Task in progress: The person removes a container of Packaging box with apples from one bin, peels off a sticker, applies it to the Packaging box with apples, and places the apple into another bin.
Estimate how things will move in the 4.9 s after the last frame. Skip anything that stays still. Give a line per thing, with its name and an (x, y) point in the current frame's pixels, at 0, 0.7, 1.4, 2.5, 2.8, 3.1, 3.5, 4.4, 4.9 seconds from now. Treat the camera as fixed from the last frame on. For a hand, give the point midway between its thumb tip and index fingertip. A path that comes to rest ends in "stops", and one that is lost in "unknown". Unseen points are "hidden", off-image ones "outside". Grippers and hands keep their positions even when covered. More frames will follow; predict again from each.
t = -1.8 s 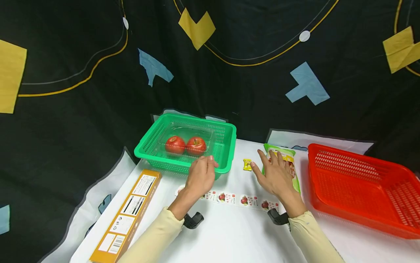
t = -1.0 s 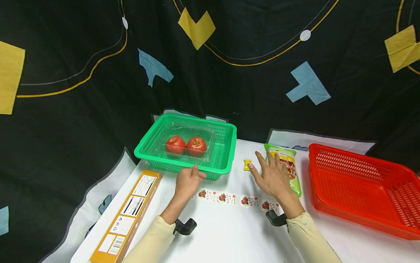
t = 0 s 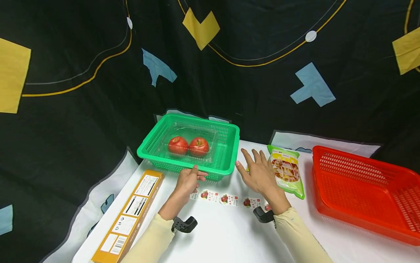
right hand: (234, 156) (223, 153) (213, 151) (200, 146) (199, 145) (199, 142) stops

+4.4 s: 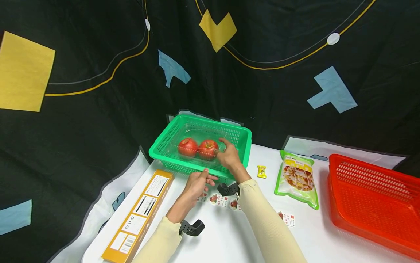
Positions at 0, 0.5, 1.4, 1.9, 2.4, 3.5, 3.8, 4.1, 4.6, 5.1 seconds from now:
clear plastic box with two apples: (199, 145) (200, 146) (203, 146) (205, 144) (210, 145) (219, 145) (223, 148) (225, 150) (228, 156) (231, 160)
right hand: (212, 144) (214, 144) (217, 143) (221, 141) (229, 142) (244, 143) (247, 146) (251, 150) (256, 156) (263, 160)

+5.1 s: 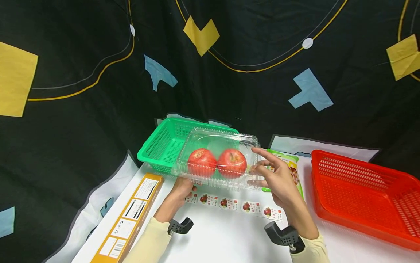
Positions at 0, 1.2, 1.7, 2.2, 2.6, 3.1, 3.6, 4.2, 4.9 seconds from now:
clear plastic box with two apples: (218, 159) (222, 172) (225, 181) (229, 189) (231, 195) (235, 202) (237, 206) (238, 212) (239, 217)
right hand: (248, 158) (256, 172) (259, 180) (265, 189) (267, 195) (271, 203) (271, 207) (271, 213) (273, 219)

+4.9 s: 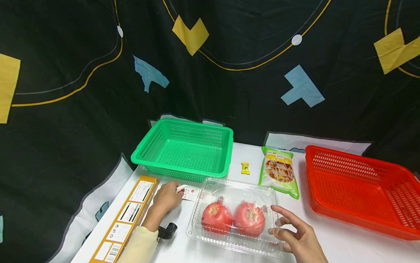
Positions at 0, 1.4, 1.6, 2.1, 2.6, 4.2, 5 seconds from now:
clear plastic box with two apples: (234, 216) (232, 224) (232, 226) (230, 230) (228, 233) hidden (231, 238)
single fruit sticker: (187, 192) (197, 174) (199, 173) (203, 169) (208, 164) (225, 164) (234, 169)
left hand: (177, 190) (186, 172) (188, 168) (191, 165) (197, 160) (216, 154) (227, 158)
right hand: (268, 216) (266, 227) (265, 228) (263, 233) (260, 239) unknown

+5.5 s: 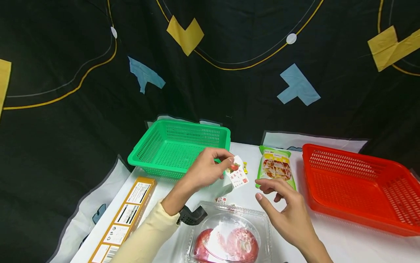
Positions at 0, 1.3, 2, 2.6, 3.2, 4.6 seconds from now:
strip of fruit stickers: (222, 196) (232, 196) (231, 196) (230, 196) (231, 196) (210, 196)
single fruit sticker: (237, 172) (247, 180) (246, 182) stops
left hand: (230, 161) (240, 166) (237, 168) (235, 169) (232, 166) (189, 164)
right hand: (252, 189) (248, 173) (246, 175) (245, 178) (244, 179) (248, 183)

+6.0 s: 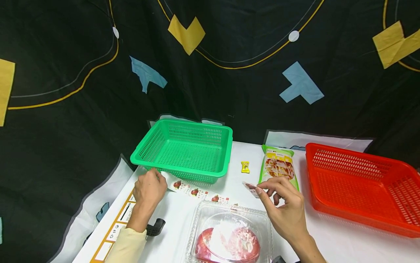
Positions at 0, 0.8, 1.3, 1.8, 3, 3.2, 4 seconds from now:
single fruit sticker: (251, 189) (250, 195) (242, 210) (237, 222) (232, 228) (232, 229) (231, 235)
left hand: (156, 176) (160, 189) (161, 184) (163, 184) (194, 208) (196, 214) (198, 225)
right hand: (253, 188) (249, 192) (243, 207) (238, 217) (231, 222) (231, 224) (229, 228)

